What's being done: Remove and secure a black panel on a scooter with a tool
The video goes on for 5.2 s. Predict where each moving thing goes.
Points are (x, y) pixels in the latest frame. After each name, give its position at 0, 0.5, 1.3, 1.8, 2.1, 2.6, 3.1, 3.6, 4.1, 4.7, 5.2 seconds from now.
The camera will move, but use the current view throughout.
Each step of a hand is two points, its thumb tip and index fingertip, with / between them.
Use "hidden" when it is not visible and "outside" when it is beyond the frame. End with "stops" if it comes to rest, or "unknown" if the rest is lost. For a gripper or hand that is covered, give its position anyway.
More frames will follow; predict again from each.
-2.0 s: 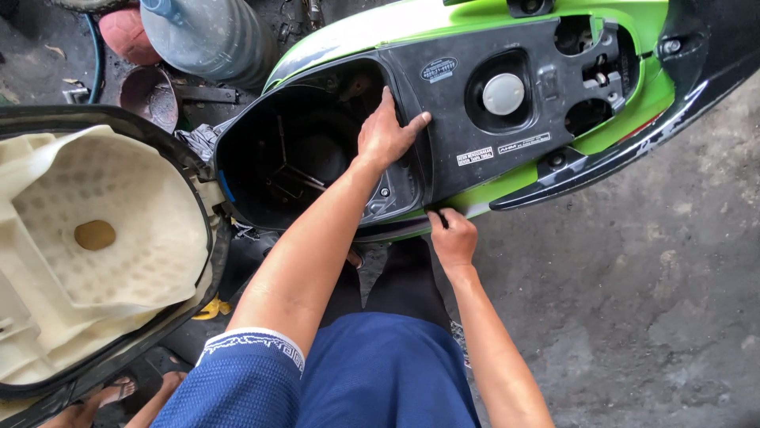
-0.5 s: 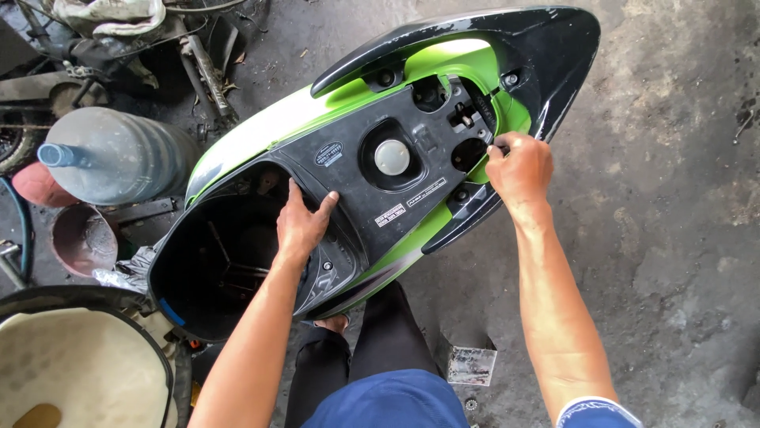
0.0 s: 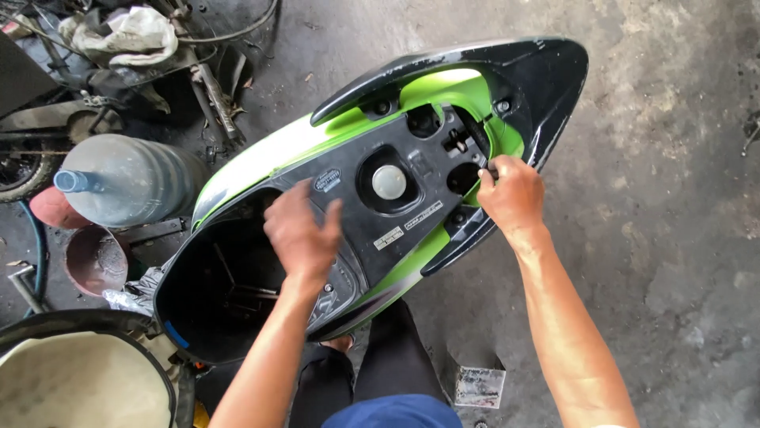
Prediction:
black plastic scooter panel: (359, 200) (348, 189) (343, 197) (345, 196) (347, 197) (345, 197) (347, 199) (354, 197) (352, 198) (345, 190) (347, 189)
left hand: (336, 204)/(307, 181) (451, 111)/(451, 103) (436, 134)/(427, 132) (446, 138)/(426, 131) (445, 139)/(423, 132) (445, 140)/(425, 135) (444, 140)/(432, 138) (436, 137)/(425, 140) (439, 139)/(425, 137) (441, 130)/(426, 119) (451, 106)/(439, 103)
right hand: (484, 173)/(490, 168) (482, 169)/(490, 166) (482, 169)/(490, 163) (480, 164)/(485, 152) (478, 163)/(483, 151) (483, 169)/(486, 155) (484, 171)/(490, 154) (482, 166)/(485, 156) (474, 162)/(474, 150) (458, 118)/(459, 120) (461, 127)/(461, 121)

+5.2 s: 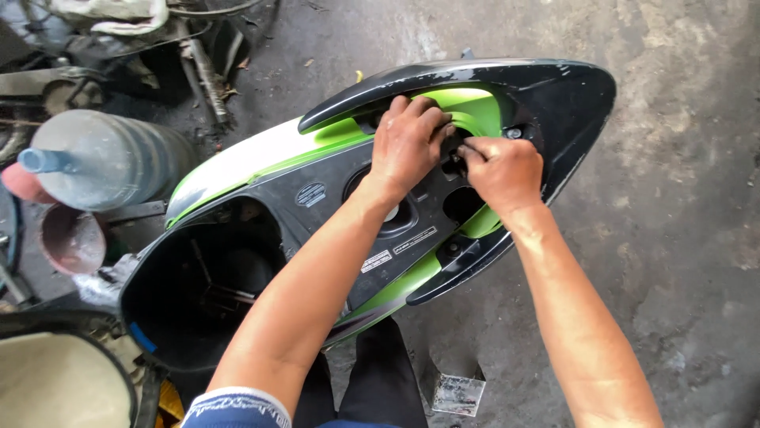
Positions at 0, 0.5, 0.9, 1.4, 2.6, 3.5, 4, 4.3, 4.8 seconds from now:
black plastic scooter panel: (332, 208) (335, 215) (353, 214) (354, 222) (358, 213) (347, 216) (348, 220) (344, 224) (364, 209)
left hand: (455, 128)/(443, 122) (363, 278)/(357, 254) (331, 284)/(293, 262) (270, 212)/(267, 219) (350, 315)/(306, 287) (349, 310)/(315, 284) (338, 274)/(281, 260) (331, 280)/(277, 265) (256, 425)/(251, 413)
right hand: (465, 149)/(465, 143) (463, 144)/(467, 134) (467, 142)/(477, 135) (473, 146)/(482, 136) (473, 137)/(481, 128) (416, 226)/(459, 151) (417, 228)/(462, 153) (421, 228)/(456, 163) (430, 221)/(442, 176)

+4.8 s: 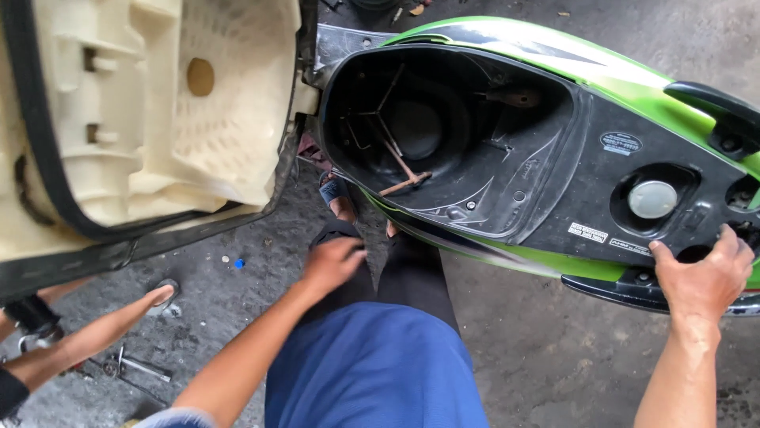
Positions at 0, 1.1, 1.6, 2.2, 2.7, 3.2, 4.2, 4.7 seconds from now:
left hand: (364, 253)/(362, 241) (353, 243)/(350, 234) (331, 262)/(328, 254) (321, 265)/(319, 258) (313, 251)/(314, 246) (318, 240)/(320, 233) (427, 193)/(426, 197) (439, 199)/(439, 209)
right hand: (655, 245)/(727, 229) (591, 212)/(645, 197) (418, 160)/(418, 152) (344, 151)/(349, 156) (343, 154)/(349, 161) (367, 163)/(368, 154) (425, 196)/(429, 188) (440, 206)/(445, 198)

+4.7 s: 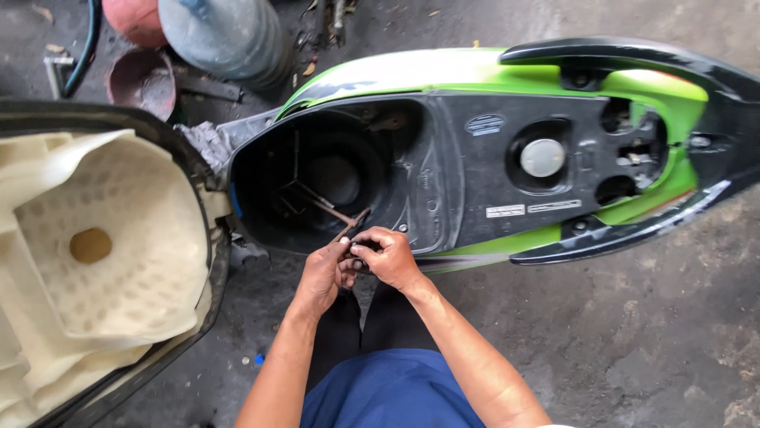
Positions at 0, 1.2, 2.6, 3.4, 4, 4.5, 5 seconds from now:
small dark metal bolt: (354, 246) (386, 259) hidden hidden hidden (358, 264) (449, 251)
left hand: (348, 240)/(353, 248) (384, 255)/(386, 259) (281, 305)/(293, 313) (288, 274)/(304, 280) (316, 219)/(334, 225) (355, 264)/(361, 268) (442, 247)/(439, 254)
right hand: (352, 245)/(353, 236) (384, 267)/(386, 257) (371, 191)/(376, 192) (334, 168)/(335, 170) (311, 238)/(307, 223) (358, 274)/(365, 265) (458, 253)/(456, 251)

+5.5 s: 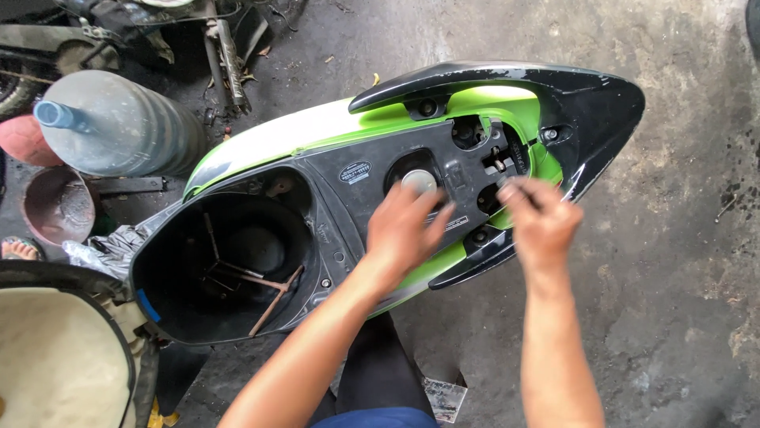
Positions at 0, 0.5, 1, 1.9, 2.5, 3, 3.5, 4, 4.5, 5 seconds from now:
small dark metal bolt: (508, 187) (502, 139) (496, 132) stops
left hand: (451, 208)/(442, 197) (485, 158)/(468, 151) stops
right hand: (505, 188)/(509, 185) (503, 144)/(504, 135) (499, 137)/(499, 131) (497, 133)/(500, 133) (503, 132)/(504, 131) (501, 131)/(501, 132) (502, 127)/(505, 127) (500, 134)/(502, 134) (497, 131)/(503, 134) (493, 127)/(504, 134)

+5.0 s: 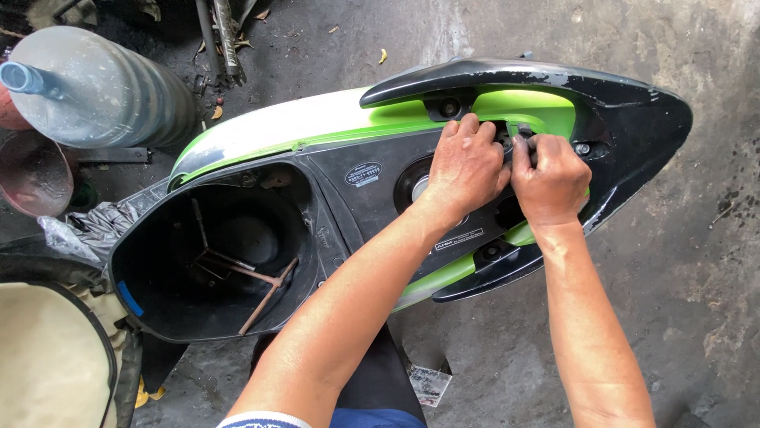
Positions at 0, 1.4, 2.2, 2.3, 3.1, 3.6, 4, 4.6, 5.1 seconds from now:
left hand: (509, 170)/(488, 159) (508, 171)/(490, 159) (510, 168)/(488, 156) (510, 169)/(488, 157) (509, 170)/(488, 157) (510, 171)/(488, 159) (510, 169)/(487, 158) (508, 168)/(487, 156) (494, 176)/(481, 161)

